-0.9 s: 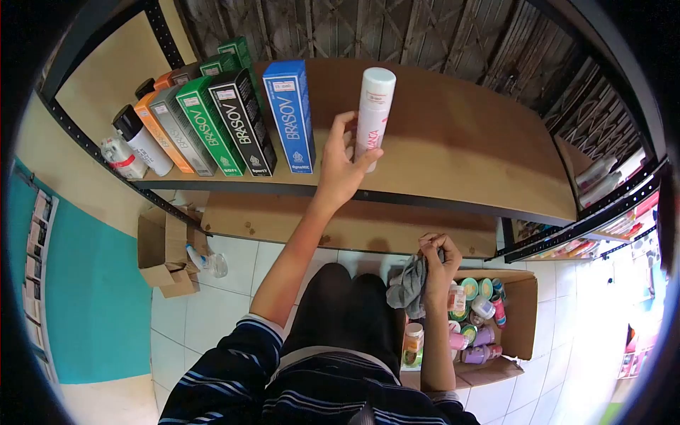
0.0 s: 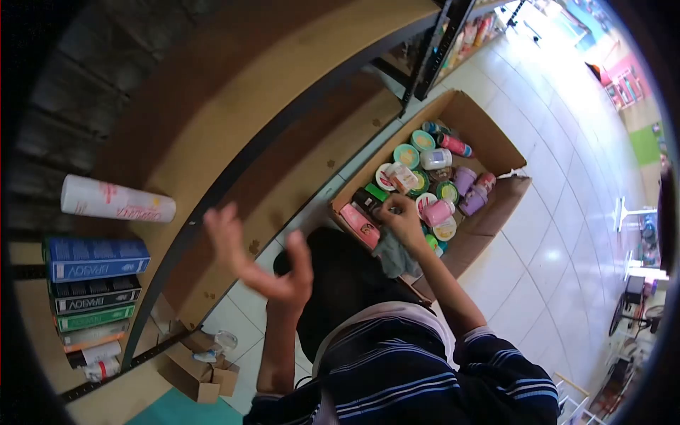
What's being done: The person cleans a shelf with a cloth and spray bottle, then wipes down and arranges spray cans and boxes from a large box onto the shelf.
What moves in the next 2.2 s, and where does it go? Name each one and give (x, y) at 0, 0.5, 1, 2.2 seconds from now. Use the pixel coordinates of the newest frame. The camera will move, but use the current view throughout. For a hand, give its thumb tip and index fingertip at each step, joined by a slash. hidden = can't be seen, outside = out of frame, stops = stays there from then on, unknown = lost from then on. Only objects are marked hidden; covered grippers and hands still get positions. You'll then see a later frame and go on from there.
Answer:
grey cloth: (395, 256) (447, 194) (473, 159) (340, 305)
Posh spray can with pink cap: (454, 145) hidden hidden (293, 228)
left hand: (275, 225)/(218, 216) (352, 46)/(317, 14) (355, 51)/(324, 15) (252, 272)/(267, 239)
right hand: (380, 212)/(382, 211) (445, 133)/(451, 130) (443, 137)/(444, 133) (322, 299)/(327, 269)

